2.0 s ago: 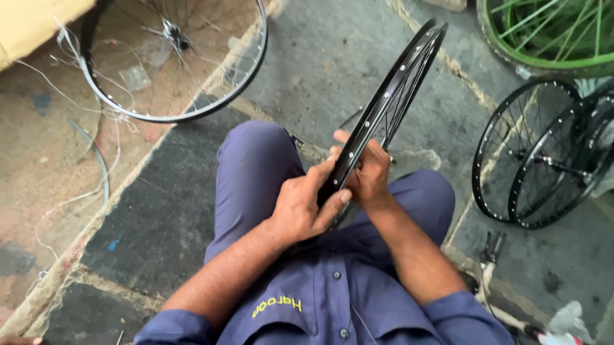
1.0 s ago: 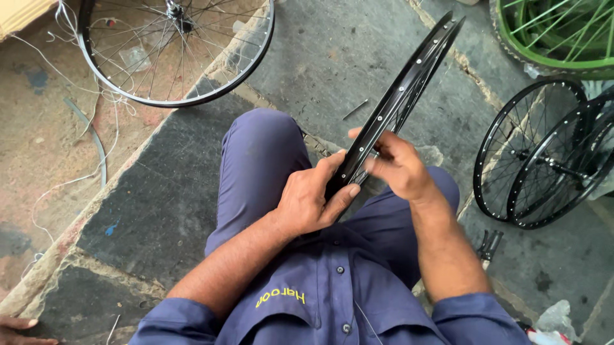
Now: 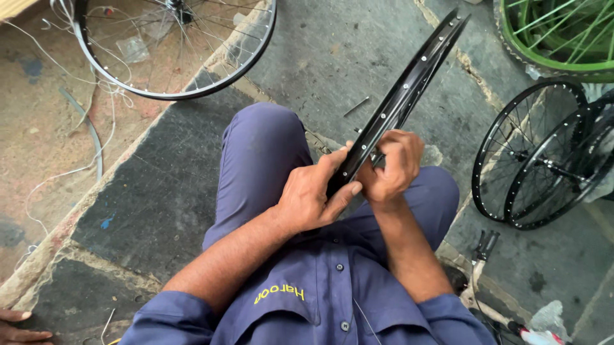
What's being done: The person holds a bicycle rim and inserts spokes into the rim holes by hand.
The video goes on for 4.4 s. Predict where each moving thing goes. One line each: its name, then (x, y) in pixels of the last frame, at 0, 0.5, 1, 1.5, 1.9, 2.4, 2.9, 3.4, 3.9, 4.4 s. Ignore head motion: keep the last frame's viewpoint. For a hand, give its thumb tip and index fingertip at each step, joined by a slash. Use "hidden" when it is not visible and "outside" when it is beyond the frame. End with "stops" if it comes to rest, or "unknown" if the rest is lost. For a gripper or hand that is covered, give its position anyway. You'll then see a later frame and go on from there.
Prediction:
black spoked bicycle wheel: (392, 108) (393, 108) (392, 108) (430, 110) (407, 116) (407, 117) (408, 116) (409, 110) stops
round silver spoke key: (374, 156) (376, 152) hidden hidden hidden hidden hidden (395, 138) (392, 136) hidden
left hand: (358, 188)/(345, 150) (356, 189)/(343, 152) (355, 189)/(342, 150) (352, 210)/(357, 159) (353, 199)/(361, 139) (352, 200)/(360, 142) (352, 199)/(359, 142) (352, 193)/(355, 136) (354, 191)/(360, 134) (355, 194)/(359, 144)
right hand: (356, 147)/(378, 148) (359, 161)/(359, 137) (367, 152)/(365, 139) (430, 118)/(426, 111) (440, 86)/(429, 81) (428, 95)/(425, 84) (418, 93)/(411, 82) (394, 146)/(404, 133) (373, 128)/(397, 121) (396, 139)/(385, 114)

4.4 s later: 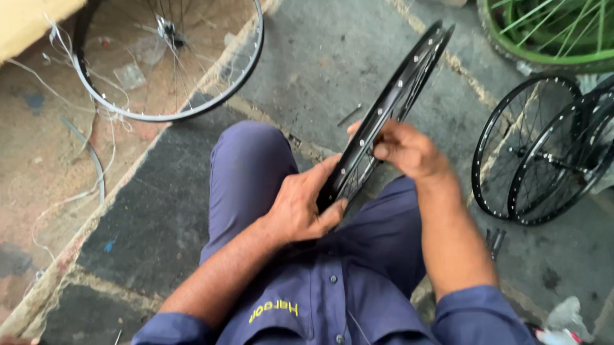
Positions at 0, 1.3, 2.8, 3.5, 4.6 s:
black spoked bicycle wheel: (384, 117) (383, 120) (375, 115) (370, 115) (376, 118)
left hand: (341, 203)/(340, 153) (343, 206)/(339, 157) (342, 208)/(330, 158) (338, 210)/(319, 168) (338, 218)/(325, 177)
right hand: (378, 145)/(366, 121) (347, 135)/(366, 142) (361, 164)/(363, 147) (356, 170)/(363, 156) (330, 164)/(330, 154)

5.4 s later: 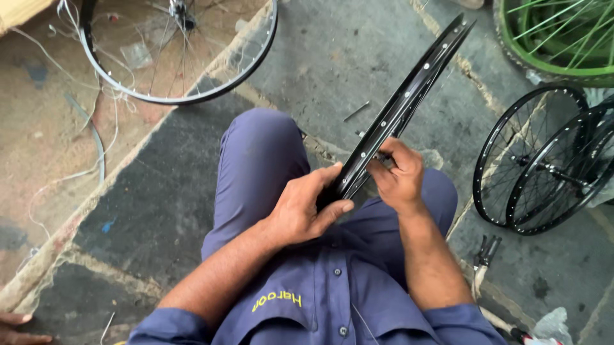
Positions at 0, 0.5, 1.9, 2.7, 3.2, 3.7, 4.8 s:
left hand: (350, 207)/(339, 165) (354, 208)/(343, 167) (351, 210)/(341, 167) (350, 206)/(350, 148) (348, 204)/(348, 145) (349, 200)/(343, 146) (346, 206)/(340, 154)
right hand: (364, 154)/(375, 144) (349, 158)/(363, 144) (361, 169)/(361, 145) (428, 88)/(416, 93) (386, 129)/(376, 127) (368, 148)/(380, 135) (374, 159)/(360, 136)

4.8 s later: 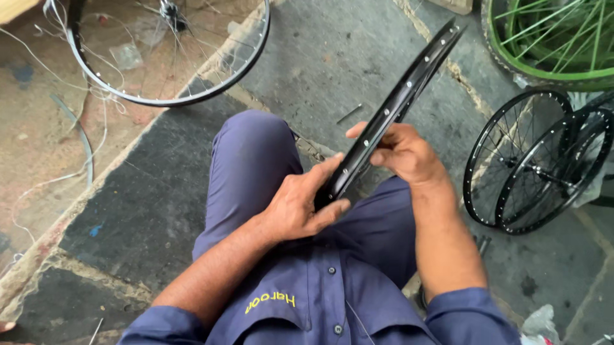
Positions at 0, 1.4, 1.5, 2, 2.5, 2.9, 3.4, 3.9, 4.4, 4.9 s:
black spoked bicycle wheel: (390, 115) (393, 120) (395, 121) (403, 111) (390, 116) (391, 111) stops
right hand: (372, 161)/(359, 138) (351, 150)/(352, 142) (355, 143)/(361, 125) (381, 152)/(368, 131) (403, 104)/(400, 99) (367, 168)/(370, 155) (349, 157)/(368, 160) (360, 171)/(352, 147) (339, 151)/(342, 140) (358, 158)/(362, 143)

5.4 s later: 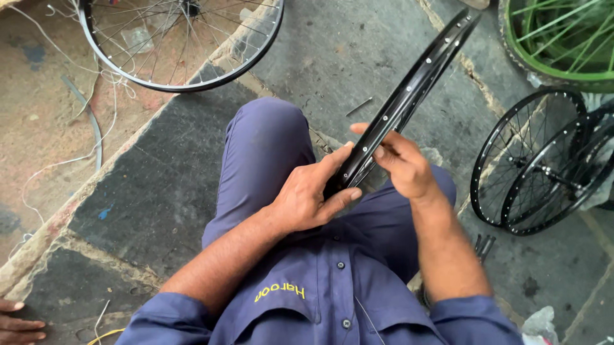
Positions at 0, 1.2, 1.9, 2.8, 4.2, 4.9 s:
black spoked bicycle wheel: (403, 104) (397, 104) (420, 104) (455, 118) (434, 113) (414, 110)
round silver spoke key: hidden (375, 152) (551, 177) (427, 167) hidden hidden
left hand: (357, 196)/(349, 145) (360, 198)/(345, 136) (408, 102)/(463, 80) (389, 188)/(413, 129) (396, 185)/(377, 139) (385, 185)/(355, 155)
right hand: (374, 149)/(363, 133) (363, 154)/(373, 145) (562, 194)/(567, 178) (429, 177)/(435, 165) (391, 126)/(410, 140) (380, 139)/(397, 127)

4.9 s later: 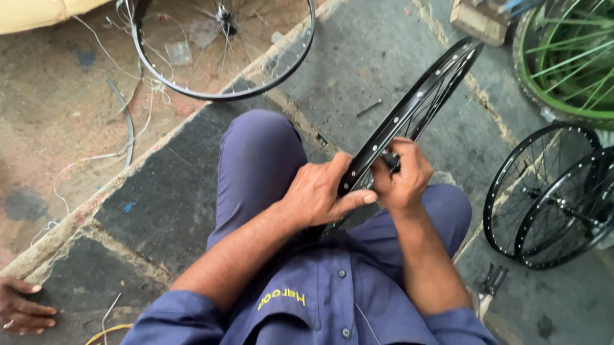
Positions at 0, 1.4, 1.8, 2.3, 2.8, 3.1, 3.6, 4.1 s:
black spoked bicycle wheel: (403, 125) (400, 120) (401, 125) (403, 125) (405, 128) (414, 124) (411, 115) (411, 114)
left hand: (372, 195)/(345, 166) (368, 197)/(344, 168) (368, 202)/(342, 176) (367, 198)/(348, 169) (365, 210)/(344, 182) (361, 207)/(340, 184) (363, 205)/(340, 179) (363, 200)/(339, 180)
right hand: (371, 151)/(387, 141) (370, 152)/(386, 141) (361, 148)/(362, 143) (376, 151)/(383, 138) (388, 169)/(383, 145) (371, 181)/(374, 159) (356, 158)/(358, 143) (366, 170)/(367, 153)

